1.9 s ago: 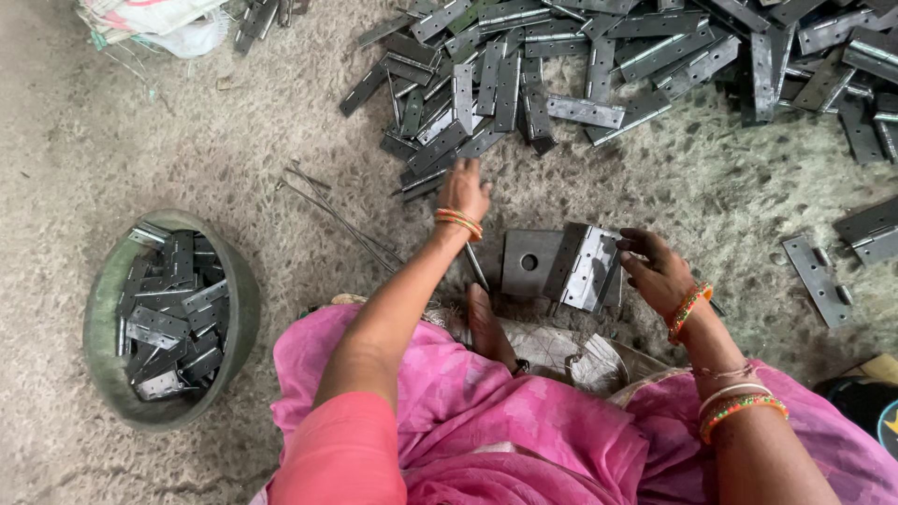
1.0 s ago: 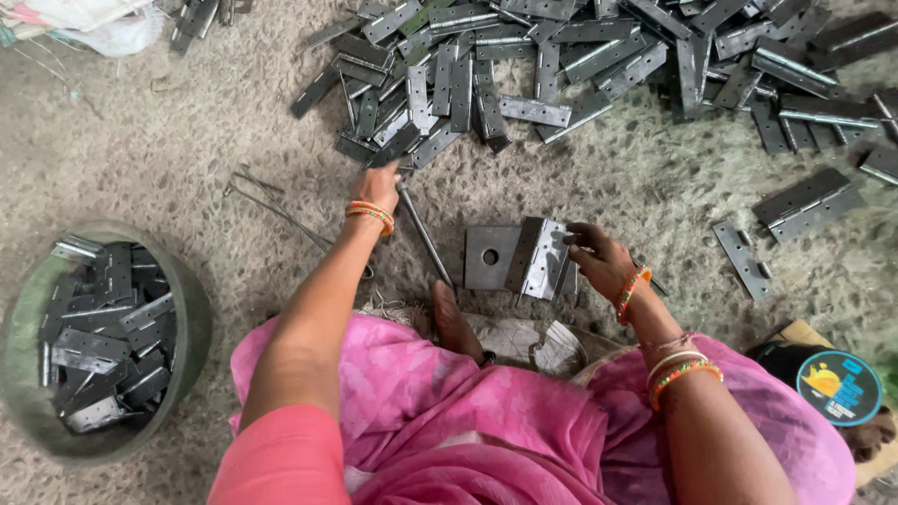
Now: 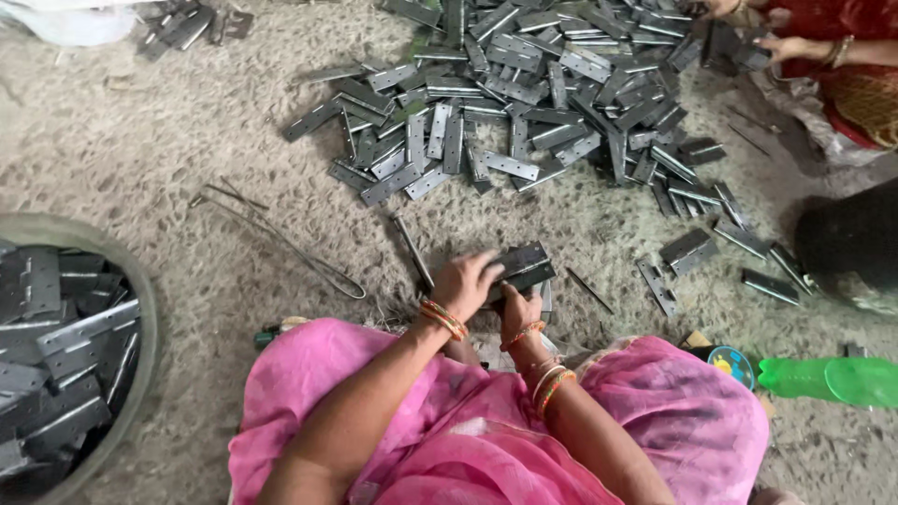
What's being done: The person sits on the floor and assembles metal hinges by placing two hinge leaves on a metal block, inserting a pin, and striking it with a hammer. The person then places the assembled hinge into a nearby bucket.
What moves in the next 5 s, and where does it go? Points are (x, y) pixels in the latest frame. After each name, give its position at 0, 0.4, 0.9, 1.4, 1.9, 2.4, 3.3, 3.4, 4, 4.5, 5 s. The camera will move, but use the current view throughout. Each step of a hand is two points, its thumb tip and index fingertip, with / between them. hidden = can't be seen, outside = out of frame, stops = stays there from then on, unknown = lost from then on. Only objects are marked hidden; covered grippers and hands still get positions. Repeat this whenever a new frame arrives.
bolt-shaped metal hammer: (414, 252) (412, 252) (410, 254) (427, 210) (489, 244) (504, 211) (494, 236) (501, 219) (443, 239) (432, 255) (453, 256)
dark steel hinge: (516, 268) (540, 243) (501, 250) (493, 247) (485, 254) (487, 253) (490, 258) (490, 256) (496, 259) (508, 280) (508, 280)
left hand: (499, 265)/(494, 251) (438, 264)/(418, 266) (434, 283)/(418, 286) (426, 224)/(423, 234) (467, 269)/(461, 252) (469, 258)/(469, 232) (466, 270)/(464, 248) (466, 266)/(463, 242) (436, 260)/(429, 252) (430, 270)/(423, 268) (465, 277)/(453, 263)
right hand: (502, 276)/(506, 268) (536, 242)/(540, 243) (496, 254)/(498, 250) (487, 253)/(488, 246) (481, 255)/(481, 248) (482, 255)/(482, 249) (482, 261)/(485, 256) (481, 259)/(487, 256) (490, 265)/(502, 265) (516, 284)/(533, 288) (536, 278)/(541, 284)

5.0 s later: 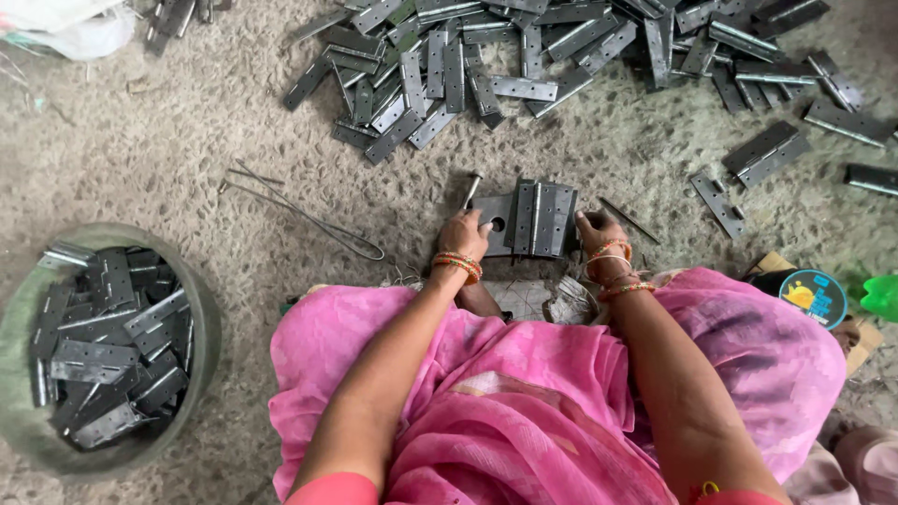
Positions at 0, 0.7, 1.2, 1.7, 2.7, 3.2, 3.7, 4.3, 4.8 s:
bolt-shaped metal hammer: (467, 202) (456, 224) (456, 224) (456, 224) (456, 224) (456, 224) (457, 221) (451, 211) (350, 83)
stack of steel hinges: (543, 219) (573, 206) (595, 208) (583, 195) (563, 204) (558, 203) (556, 211) (574, 209) (577, 207)
left hand: (492, 220)/(479, 207) (546, 231)/(527, 217) (573, 233)/(546, 203) (558, 219)/(541, 197) (526, 222)/(531, 187) (494, 216)/(508, 185) (439, 228)/(438, 231) (450, 219)/(435, 224) (397, 171)/(404, 154)
right hand: (574, 209)/(582, 214) (550, 201)/(569, 199) (565, 205)/(578, 205) (554, 202)/(566, 190) (533, 229)/(548, 199) (537, 225)/(540, 191) (532, 221)/(537, 192) stops

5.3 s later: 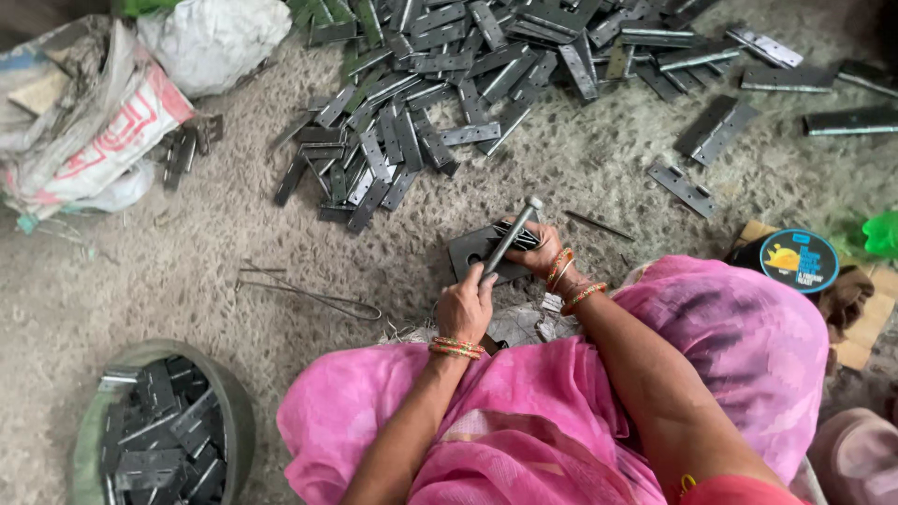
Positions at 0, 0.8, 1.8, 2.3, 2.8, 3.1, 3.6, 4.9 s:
bolt-shaped metal hammer: (507, 244) (495, 247) (373, 175) (518, 252) (399, 266) (418, 261) (440, 253) (440, 253)
stack of steel hinges: (518, 234) (504, 239) (506, 235) (517, 233) (549, 226) (573, 224) (562, 235) (470, 313)
left hand: (494, 273)/(486, 268) (481, 270)/(470, 261) (399, 246)/(400, 236) (505, 286)/(494, 273) (412, 266)/(412, 274) (442, 275)/(438, 277) (494, 280)/(478, 259) (503, 349)/(487, 319)
right hand: (504, 251)/(502, 225) (492, 253)/(490, 226) (495, 251)/(491, 225) (509, 247)/(508, 222) (541, 218)/(545, 206) (582, 197)/(576, 204) (567, 210)/(562, 208) (515, 278)/(498, 261)

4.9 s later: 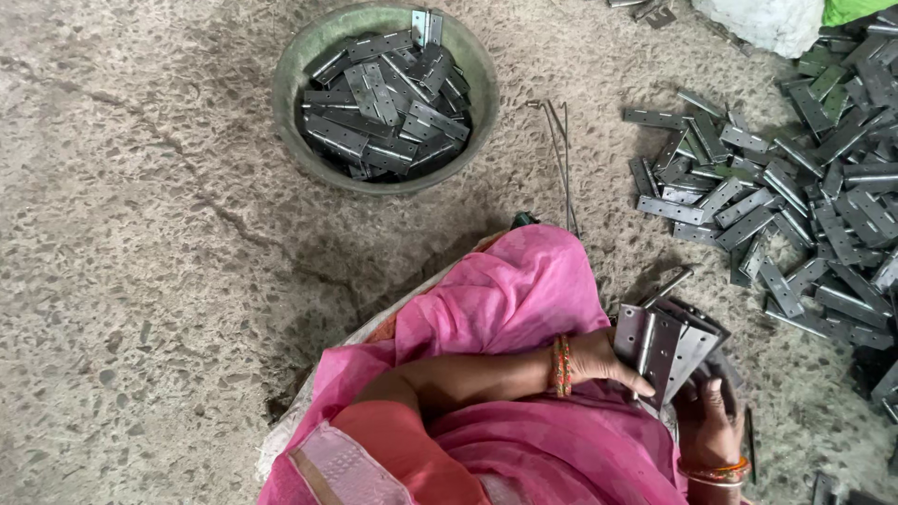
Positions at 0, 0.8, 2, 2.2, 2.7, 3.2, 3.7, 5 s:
stack of steel hinges: (665, 351) (399, 83) hidden hidden hidden hidden hidden hidden
left hand: (649, 394)/(663, 367) (430, 117)/(399, 104) (651, 342)/(659, 324) (671, 363)/(673, 333) (665, 358)/(667, 338) (648, 342)/(663, 320) (644, 341)/(649, 327) (632, 349)/(632, 352)
right hand: (712, 382)/(702, 354) (668, 399)/(664, 388) (600, 350)/(601, 356) (596, 345)/(600, 350) (587, 344)/(593, 347) (587, 348)/(591, 350) (575, 365)/(580, 364) (570, 356)/(573, 361)

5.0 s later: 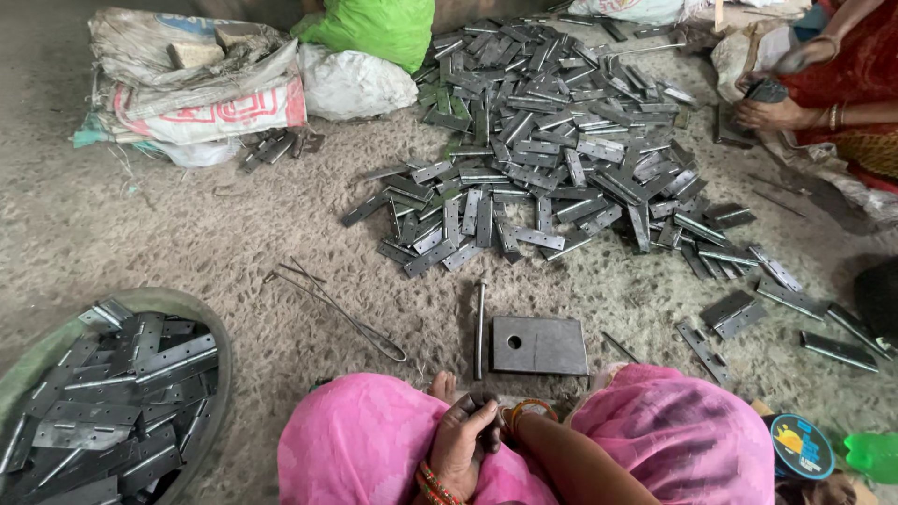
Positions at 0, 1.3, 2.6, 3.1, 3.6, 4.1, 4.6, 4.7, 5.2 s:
left hand: (492, 403)/(495, 405) (515, 404)/(515, 409) (517, 403)/(519, 404) (484, 420)/(488, 418) (477, 415)/(479, 412) stops
right hand: (490, 425)/(497, 423) (535, 407)/(543, 398) (512, 404)/(519, 401) (479, 414)/(479, 409) (520, 374)/(512, 367) (501, 414)/(509, 409) (494, 437)/(490, 425) (486, 374)/(485, 358) (514, 403)/(514, 389)

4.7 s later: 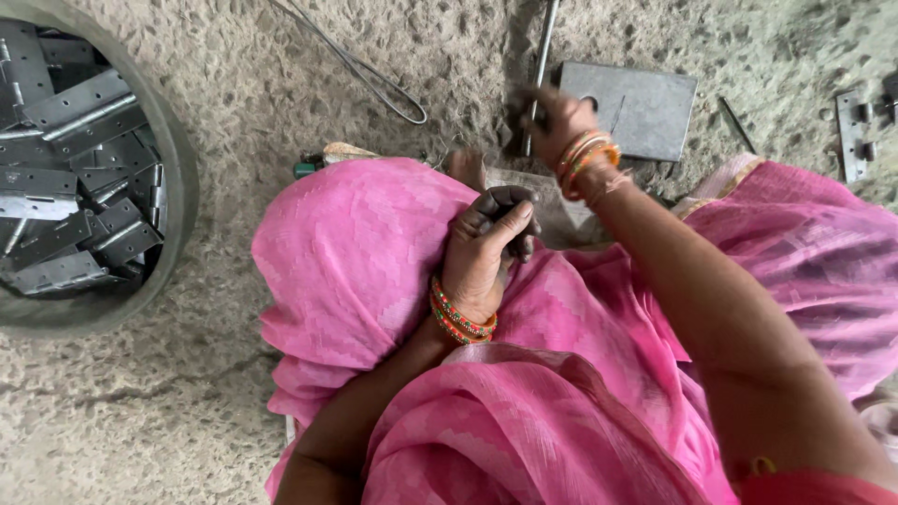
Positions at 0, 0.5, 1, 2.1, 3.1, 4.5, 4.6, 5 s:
dark steel hinge: outside outside outside outside (593, 5) (607, 125) stops
left hand: (525, 208)/(529, 203) (521, 202)/(524, 198) (517, 194)/(519, 193) outside (542, 90)/(535, 85) outside outside (466, 7)/(451, 1)
right hand: (524, 125)/(525, 103) (550, 162)/(553, 144) (707, 103)/(714, 86) (686, 50)/(693, 33) (626, 59)/(632, 45) (593, 96)/(595, 82) stops

